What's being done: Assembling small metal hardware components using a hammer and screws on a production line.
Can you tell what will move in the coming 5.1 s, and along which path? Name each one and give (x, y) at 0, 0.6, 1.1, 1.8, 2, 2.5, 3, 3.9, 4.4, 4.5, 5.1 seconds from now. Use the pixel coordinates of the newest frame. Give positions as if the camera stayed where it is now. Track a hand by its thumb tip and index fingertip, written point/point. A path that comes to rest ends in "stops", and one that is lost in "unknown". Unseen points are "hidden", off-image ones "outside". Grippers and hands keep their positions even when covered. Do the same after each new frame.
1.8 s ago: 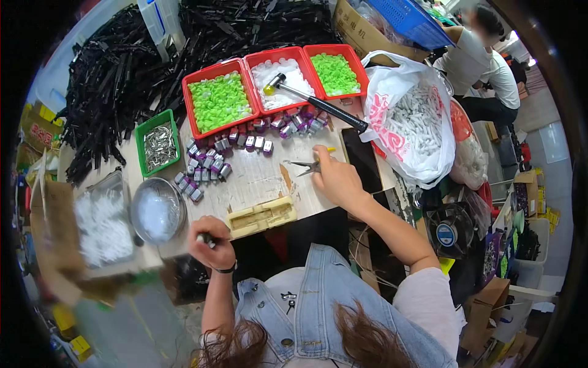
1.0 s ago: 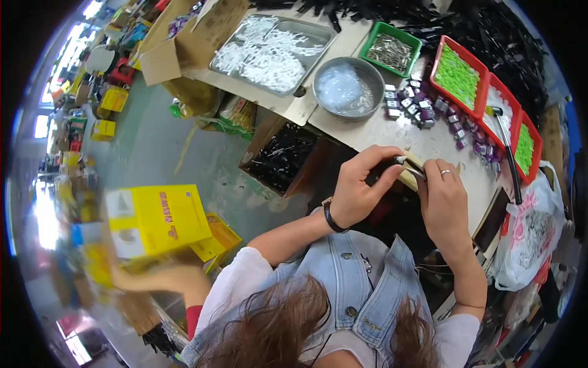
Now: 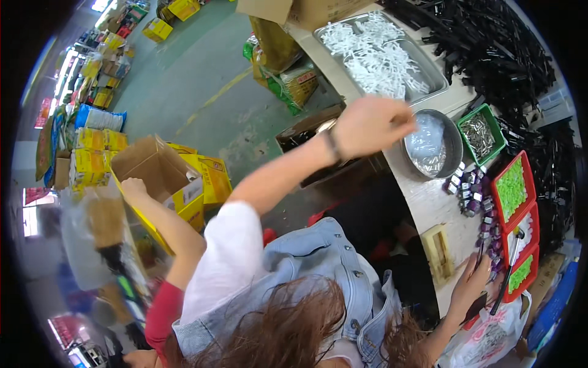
yellow-handled pliers: (479, 258) hidden hidden (471, 281) stops
small purple and silver motor: hidden hidden hidden hidden hidden (475, 239) (467, 234) (471, 242) (454, 244) (440, 241) (438, 240)
left hand: (412, 130)/(409, 124) (468, 67)/(462, 55) (516, 207)/(513, 191) (426, 263)/(445, 261) (417, 261)/(445, 260) (421, 285)/(450, 278) outside (485, 124)/(483, 124) (487, 127)/(485, 127) (492, 124)/(492, 126) (477, 127)/(478, 126)
right hand: (474, 257)/(479, 258) (473, 265)/(485, 263) (489, 244)/(527, 226) (440, 275)/(446, 271) (437, 270)/(443, 266) (474, 247)/(479, 240) (465, 236)/(473, 234) (465, 245)/(470, 245) (449, 252)/(459, 242) (437, 250)/(447, 240) (512, 208)/(519, 199)

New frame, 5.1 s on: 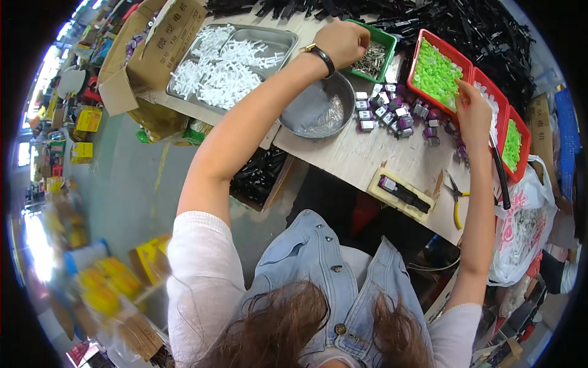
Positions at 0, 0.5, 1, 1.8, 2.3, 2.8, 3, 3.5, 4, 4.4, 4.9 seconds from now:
small green gear: hidden (451, 77) (398, 194) (397, 214) (404, 196) (398, 189) stops
small metal pins: (366, 44) (376, 121) (389, 202) (393, 215) (399, 203) (405, 205) (407, 207) (413, 210) (425, 195) (423, 195) (403, 208)
small white gear: hidden hidden hidden hidden hidden hidden hidden hidden (429, 193) (427, 194) (402, 211)
left hand: (363, 46)/(364, 44) (368, 118)/(373, 112) (383, 208)/(381, 203) (392, 221)/(389, 214) (391, 203)/(393, 197) (383, 211)/(392, 204) (386, 213)/(395, 207) (406, 215)/(406, 208) (425, 205)/(419, 201) (423, 200)/(418, 197) (395, 216)/(393, 211)
right hand: (457, 94)/(458, 80) (454, 82)/(454, 73) (405, 195)/(400, 185) (402, 216)/(404, 208) (408, 198)/(413, 194) (406, 198)/(407, 191) (486, 139)/(485, 133) (480, 120)/(481, 119) (433, 199)/(435, 190) (427, 202)/(432, 194) (406, 216)/(409, 208)

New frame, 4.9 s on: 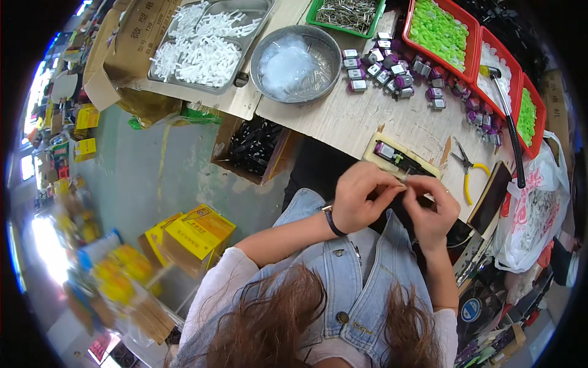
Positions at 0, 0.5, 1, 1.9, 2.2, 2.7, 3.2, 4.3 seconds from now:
small metal pins: (405, 179) hidden hidden hidden hidden (416, 188) (403, 182) hidden
small white gear: (404, 183) (406, 164) hidden hidden hidden hidden hidden hidden
small green gear: hidden hidden hidden hidden (539, 135) (421, 176) (407, 177) (410, 162)
left hand: (396, 188)/(393, 183) (393, 181)/(396, 177) (388, 179)/(391, 176) (437, 235)/(444, 233) (445, 355)/(451, 347) (411, 192)/(413, 187) (394, 187)/(403, 181) (384, 191)/(406, 164)
right hand: (410, 188)/(412, 180) (413, 169)/(415, 161) (492, 146)/(495, 138) (532, 127)/(533, 119) (541, 137)/(543, 135) (422, 185)/(426, 179) (404, 183)/(410, 178) (416, 173)/(419, 164)

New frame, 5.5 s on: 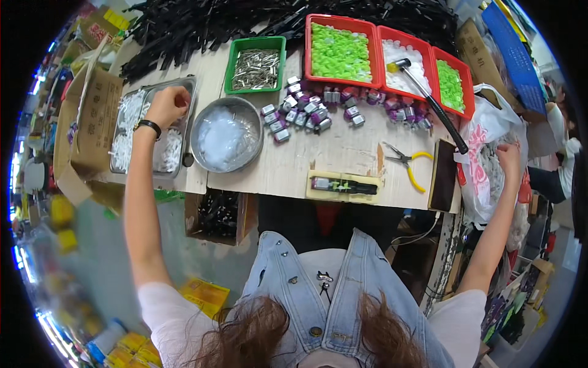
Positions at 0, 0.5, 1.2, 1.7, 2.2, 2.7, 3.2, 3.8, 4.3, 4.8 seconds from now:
white plastic shaft piece: hidden hidden (468, 161) (339, 166) (366, 190) (366, 190) (366, 192) (366, 192) hidden hidden
thin white plastic link: hidden hidden hidden (282, 167) (345, 186) (348, 187) hidden hidden hidden hidden
black plastic housing cover: hidden hidden hidden hidden hidden hidden hidden outside (349, 188) (357, 189)
left hand: (185, 106)/(185, 104) (184, 108)/(179, 104) (249, 145)/(247, 140) (268, 170)/(271, 161) (337, 189)/(338, 183) (345, 194)/(343, 177) (349, 205)/(353, 191) (353, 201)/(359, 176) (334, 205)/(334, 171) (333, 192)/(345, 177)
right hand: (500, 146)/(501, 142) (496, 138)/(501, 135) (475, 164)/(476, 157) (347, 168)/(348, 155) (376, 192)/(378, 181) (374, 192)/(374, 189) (403, 121)/(408, 125) (359, 8)/(359, 1) (353, 198)/(351, 179) (449, 122)/(454, 108)

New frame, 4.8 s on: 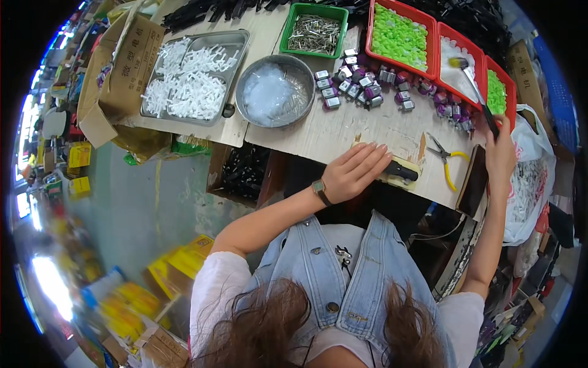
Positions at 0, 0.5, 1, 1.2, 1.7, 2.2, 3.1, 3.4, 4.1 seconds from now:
yellow-handled pliers: (445, 155) (445, 155) (445, 155) (445, 155) (445, 155) (450, 156) (419, 151) (374, 160) (408, 125)
black-handled hammer: (483, 104) (438, 199) (413, 189) (427, 174) (480, 98) stops
black plastic housing base: hidden hidden hidden hidden hidden (407, 162) (343, 160) (342, 164) hidden
black plastic housing cover: (397, 169) (396, 168) (385, 162) (387, 161) (373, 160) (408, 160) (343, 158) (341, 162) hidden
left hand: (372, 167)/(388, 154) (373, 165)/(389, 152) (368, 168)/(370, 144) (368, 165)/(366, 150) (398, 209)/(416, 184) (414, 165)/(414, 159) (336, 140)/(348, 137) (355, 165)/(349, 151) (222, 113)/(223, 108)
right hand: (489, 128)/(497, 117) (439, 221)/(443, 221) (417, 211)/(424, 212) (430, 203)/(433, 201) (481, 122)/(483, 118) (443, 178)/(454, 160) (409, 152)/(405, 141) (387, 166)/(387, 157) (407, 133)/(416, 126)

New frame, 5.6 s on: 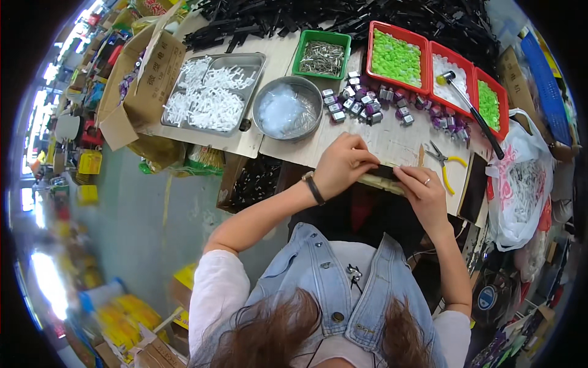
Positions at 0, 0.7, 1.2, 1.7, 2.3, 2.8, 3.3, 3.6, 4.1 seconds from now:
black plastic housing base: (383, 172) (398, 171) (398, 172) (398, 172) (398, 172) (398, 172) (398, 172) (398, 172) hidden
small purple and silver motor: hidden (409, 119) (412, 128) (365, 164) hidden hidden hidden hidden hidden
left hand: (371, 168)/(375, 162) (377, 216)/(394, 168) (329, 64)/(328, 59) (323, 54)/(320, 54) (311, 51)/(312, 51) (305, 39)/(304, 38) (259, 143)/(263, 140) (351, 182)/(357, 180) (356, 182)/(360, 180)
right hand: (403, 185)/(399, 169) (403, 119)/(412, 115) (406, 136)/(409, 121) (366, 174)/(365, 162) (369, 175)/(370, 163) stops

